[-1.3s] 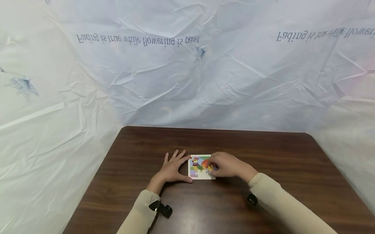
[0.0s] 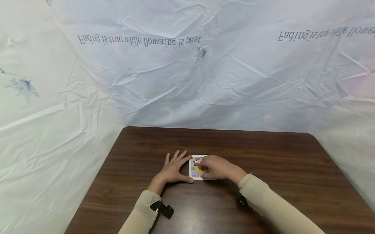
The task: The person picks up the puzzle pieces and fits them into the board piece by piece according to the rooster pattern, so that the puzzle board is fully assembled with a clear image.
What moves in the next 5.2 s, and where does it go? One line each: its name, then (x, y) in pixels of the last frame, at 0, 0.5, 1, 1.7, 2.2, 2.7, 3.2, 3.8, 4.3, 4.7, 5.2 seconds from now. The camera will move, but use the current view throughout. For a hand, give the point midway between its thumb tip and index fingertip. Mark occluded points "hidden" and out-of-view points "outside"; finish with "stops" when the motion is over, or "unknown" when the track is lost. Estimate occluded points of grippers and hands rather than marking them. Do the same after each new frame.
right hand: (202, 175) (201, 176) (201, 176) (201, 176) (202, 175) (206, 170) (217, 166) (237, 164) (247, 172) (250, 180) (251, 181)

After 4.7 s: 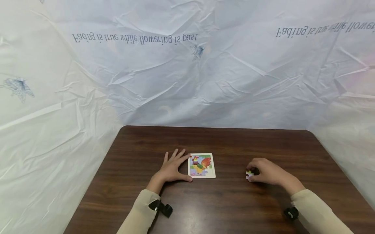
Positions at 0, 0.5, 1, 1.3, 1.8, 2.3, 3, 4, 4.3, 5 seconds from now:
purple and green jigsaw piece: (250, 175) (250, 175) (249, 174) (249, 173) (246, 171) (237, 170) (222, 167) (209, 168) stops
right hand: (249, 178) (250, 179) (250, 177) (249, 175) (245, 174) (238, 172) (222, 168) (208, 171) stops

